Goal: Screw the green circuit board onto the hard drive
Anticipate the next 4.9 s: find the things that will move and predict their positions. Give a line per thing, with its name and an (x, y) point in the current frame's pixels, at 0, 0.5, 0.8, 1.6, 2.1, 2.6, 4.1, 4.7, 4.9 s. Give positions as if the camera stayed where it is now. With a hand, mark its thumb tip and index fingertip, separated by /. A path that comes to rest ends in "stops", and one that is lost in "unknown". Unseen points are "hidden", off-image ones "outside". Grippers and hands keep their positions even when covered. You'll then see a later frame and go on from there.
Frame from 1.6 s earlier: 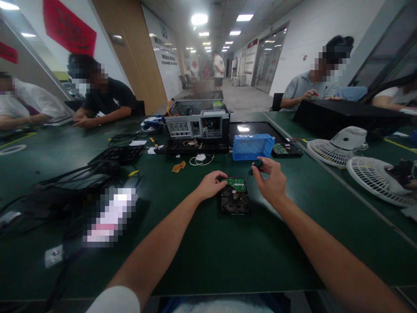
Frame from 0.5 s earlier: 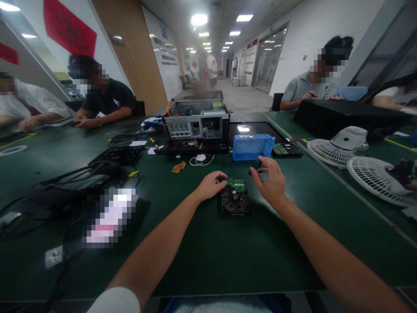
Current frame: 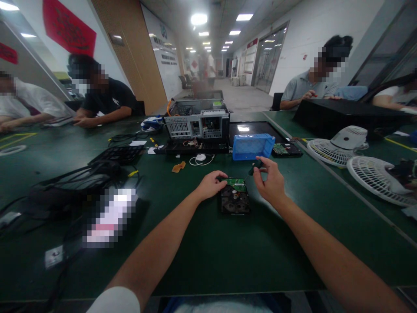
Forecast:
dark green-handled screwdriver: (255, 166) (256, 166) (257, 167) (256, 167) (257, 167) (257, 170) (292, 170) (281, 174) (282, 173)
right hand: (255, 170)/(260, 157) (253, 170)/(257, 158) (254, 169)/(260, 157) (254, 171)/(258, 158) (253, 170)/(260, 160) (250, 172)/(256, 159) (289, 170)/(291, 169) (283, 176)/(277, 171) (285, 176)/(279, 171)

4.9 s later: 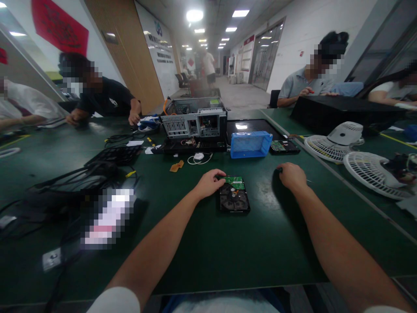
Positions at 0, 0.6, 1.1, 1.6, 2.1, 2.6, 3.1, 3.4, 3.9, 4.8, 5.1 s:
dark green-handled screwdriver: (280, 170) (286, 171) (259, 177) (248, 185) (256, 177) (260, 194) (260, 193) (264, 197) (264, 175) (252, 170) (250, 171)
right hand: (283, 173)/(277, 169) (284, 172)/(286, 171) (254, 177)/(254, 177) (241, 187)/(239, 188) (249, 180)/(248, 181) (252, 198)/(243, 182) (250, 196)/(242, 182) (251, 196)/(242, 181) (259, 160)/(257, 166) (247, 165)/(249, 167) (248, 166)/(245, 168)

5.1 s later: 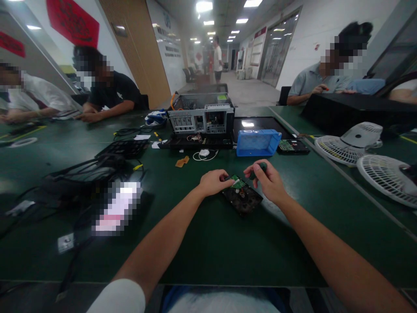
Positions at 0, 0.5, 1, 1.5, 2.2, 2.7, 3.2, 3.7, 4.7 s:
dark green-handled screwdriver: (259, 170) (255, 174) (254, 173) (253, 174) (254, 175) (252, 175) (251, 174) (256, 175) (257, 170)
left hand: (234, 181)/(229, 178) (229, 178)/(228, 179) stops
right hand: (257, 165)/(253, 167) (262, 162)/(251, 167) (260, 162)/(249, 165) (259, 162)/(249, 167) (257, 164)/(249, 169) (257, 165)/(248, 173) (257, 166)/(246, 165) (262, 167)/(256, 167) (265, 159)/(251, 167)

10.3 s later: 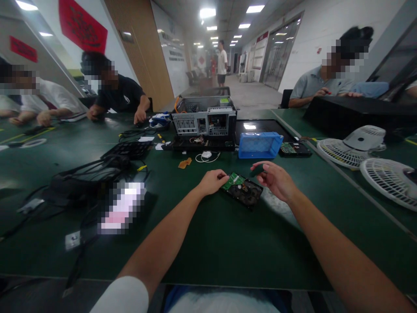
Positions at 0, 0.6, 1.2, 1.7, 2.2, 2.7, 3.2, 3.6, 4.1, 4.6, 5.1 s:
dark green-handled screwdriver: (256, 171) (256, 170) (257, 169) (257, 170) (256, 170) (255, 171) (255, 173) (256, 175) (251, 179) (255, 172) (257, 172)
right hand: (263, 166)/(257, 165) (263, 163)/(254, 161) (266, 161)/(256, 161) (265, 163)/(258, 161) (264, 163)/(256, 162) (263, 166)/(259, 165) (262, 166)/(259, 166) (262, 169)/(259, 167) (256, 171)/(255, 172) (262, 165)/(254, 168) (264, 164)/(256, 168)

